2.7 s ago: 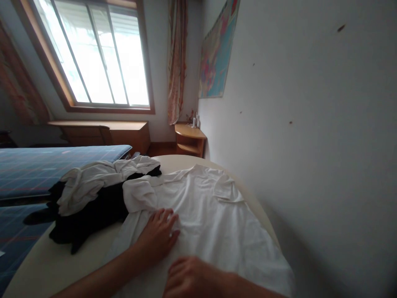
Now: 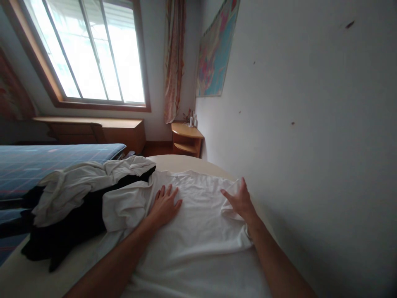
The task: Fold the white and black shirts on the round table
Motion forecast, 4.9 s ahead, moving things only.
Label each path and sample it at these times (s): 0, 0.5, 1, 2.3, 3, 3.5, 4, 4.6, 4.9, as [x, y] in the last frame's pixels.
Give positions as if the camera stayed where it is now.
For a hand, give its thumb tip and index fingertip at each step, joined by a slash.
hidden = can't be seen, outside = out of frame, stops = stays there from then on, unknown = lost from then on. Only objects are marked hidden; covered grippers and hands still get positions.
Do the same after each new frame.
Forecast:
left hand: [179, 201]/[177, 189] [179, 201]/[177, 189] [179, 200]/[179, 189] [189, 200]/[188, 186] [192, 218]/[196, 201] [185, 209]/[188, 193] [186, 209]/[193, 197] [188, 209]/[194, 201] [190, 212]/[199, 203]
right hand: [225, 189]/[241, 178] [237, 181]/[236, 177] [201, 219]/[205, 198] [201, 184]/[206, 177] [206, 199]/[205, 192] [195, 205]/[197, 200] [200, 198]/[202, 188] [205, 187]/[211, 179] [212, 184]/[213, 178]

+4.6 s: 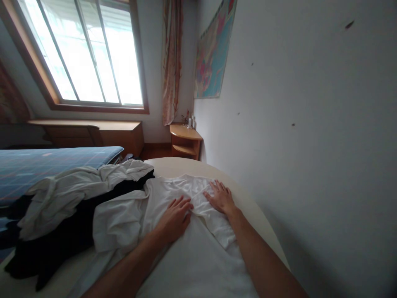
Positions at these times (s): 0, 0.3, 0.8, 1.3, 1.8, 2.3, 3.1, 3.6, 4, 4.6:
white T-shirt: [185, 245] [184, 246] [186, 252] [184, 259] [184, 260] [185, 255] [184, 255] [180, 257] [179, 257] [173, 257]
left hand: [187, 215]/[194, 207] [189, 218]/[198, 208] [199, 233]/[209, 218] [197, 232]/[206, 215] [197, 233]/[209, 224] [195, 220]/[197, 205] [190, 217]/[194, 201] [188, 209]/[193, 195] [192, 210]/[196, 201] [185, 202]/[188, 196]
right hand: [205, 191]/[211, 182] [212, 188]/[212, 181] [208, 192]/[210, 186] [219, 246]/[217, 234] [224, 243]/[222, 238] [227, 212]/[228, 206] [226, 222]/[218, 209] [213, 243]/[197, 227] [210, 242]/[209, 237] [193, 276]/[186, 251]

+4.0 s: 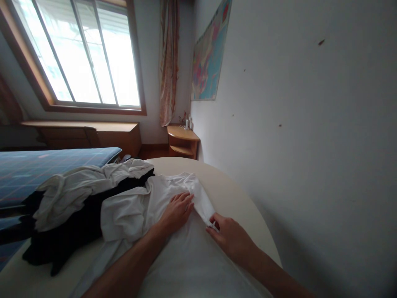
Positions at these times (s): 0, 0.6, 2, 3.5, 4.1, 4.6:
white T-shirt: [181, 244] [176, 244] [183, 235] [189, 232] [191, 242] [191, 244]
left hand: [192, 203]/[195, 195] [185, 196]/[187, 191] [195, 191]/[196, 184] [188, 195]/[187, 191] [192, 213]/[195, 198] [198, 217]/[204, 206]
right hand: [208, 229]/[208, 225] [194, 256]/[187, 237] [197, 211]/[203, 196] [198, 192]/[200, 185] [222, 225]/[225, 228] [222, 258]/[215, 237]

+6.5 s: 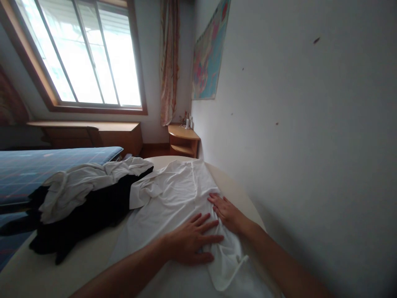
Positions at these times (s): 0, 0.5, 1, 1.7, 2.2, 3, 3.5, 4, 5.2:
white T-shirt: [185, 217] [185, 227] [182, 212] [179, 223] [180, 227] [180, 226] [182, 234] [181, 231] [179, 228]
left hand: [213, 263]/[225, 240] [198, 225]/[211, 210] [205, 237]/[215, 227] [212, 253]/[217, 250] [215, 288]/[220, 289] [207, 292]/[214, 283] outside outside outside
right hand: [213, 207]/[207, 200] [203, 190]/[199, 184] [203, 194]/[200, 192] [237, 279]/[230, 253] outside [226, 253]/[218, 245] [234, 264]/[226, 266] [205, 208]/[200, 204] [194, 189]/[193, 183]

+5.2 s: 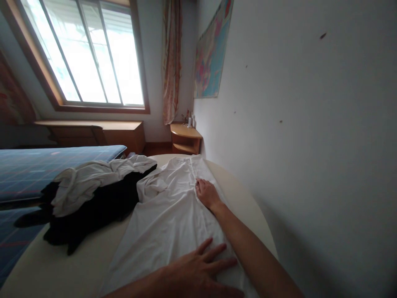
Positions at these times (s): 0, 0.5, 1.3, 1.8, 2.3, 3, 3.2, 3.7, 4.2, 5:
white T-shirt: [183, 223] [186, 229] [184, 220] [183, 212] [181, 209] [183, 212] [183, 212] [183, 213] [185, 217] [194, 222]
left hand: outside/[244, 296] outside [222, 288]/[237, 282] [211, 259]/[224, 240] [210, 249]/[225, 241] [211, 254]/[226, 243] [211, 254]/[225, 243] [213, 264]/[225, 242] [213, 262]/[227, 248] [238, 272]/[244, 250]
right hand: [197, 187]/[196, 180] [202, 204]/[201, 193] [202, 193]/[208, 189] [198, 178]/[203, 171] [199, 167]/[205, 164] [196, 173]/[199, 168] [196, 168]/[200, 164] [202, 172]/[202, 171] [202, 187]/[203, 180] [209, 188]/[211, 182]

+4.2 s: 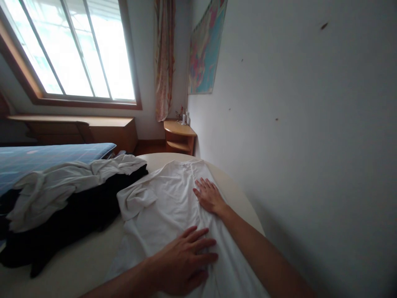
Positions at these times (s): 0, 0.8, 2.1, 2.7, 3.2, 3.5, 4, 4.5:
white T-shirt: [176, 223] [185, 229] [189, 225] stops
left hand: [205, 277]/[221, 259] [232, 287]/[238, 260] [140, 168]/[142, 168] [169, 199]/[176, 181] [162, 207]/[169, 202] [156, 210]/[163, 205] [148, 205]/[154, 202] [147, 209]/[154, 202]
right hand: [194, 189]/[196, 181] [202, 190]/[204, 183] [192, 186]/[193, 180] [180, 191]/[176, 179] [187, 180]/[182, 179] [192, 178]/[188, 177] [190, 180]/[187, 178] [187, 185]/[186, 176]

